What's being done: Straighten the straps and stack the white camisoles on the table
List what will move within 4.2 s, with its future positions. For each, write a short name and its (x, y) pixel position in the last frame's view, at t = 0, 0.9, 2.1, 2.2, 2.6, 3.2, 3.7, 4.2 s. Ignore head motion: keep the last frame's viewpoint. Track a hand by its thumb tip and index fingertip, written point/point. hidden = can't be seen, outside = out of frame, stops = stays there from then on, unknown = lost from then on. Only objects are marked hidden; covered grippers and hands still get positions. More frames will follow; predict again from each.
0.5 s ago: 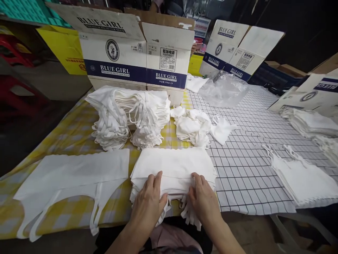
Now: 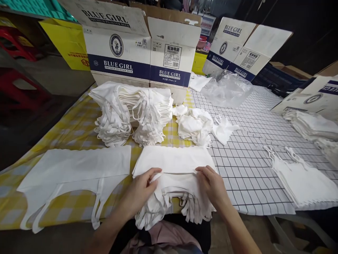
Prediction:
white camisole: (174, 164) (178, 166) (177, 167) (175, 166) (174, 166) (189, 131) (177, 184) (178, 189)
left hand: (157, 179)/(162, 171) (146, 176)/(152, 170) (150, 154)/(144, 152) (149, 154)/(144, 153) (150, 150)/(146, 154) (140, 119)/(142, 114) (135, 197)/(134, 200) (130, 209)/(137, 210)
right hand: (201, 172)/(196, 171) (215, 170)/(212, 169) (211, 159)/(211, 158) (210, 158)/(211, 155) (207, 157)/(207, 158) (245, 134)/(243, 132) (227, 194)/(224, 193) (228, 206)/(225, 207)

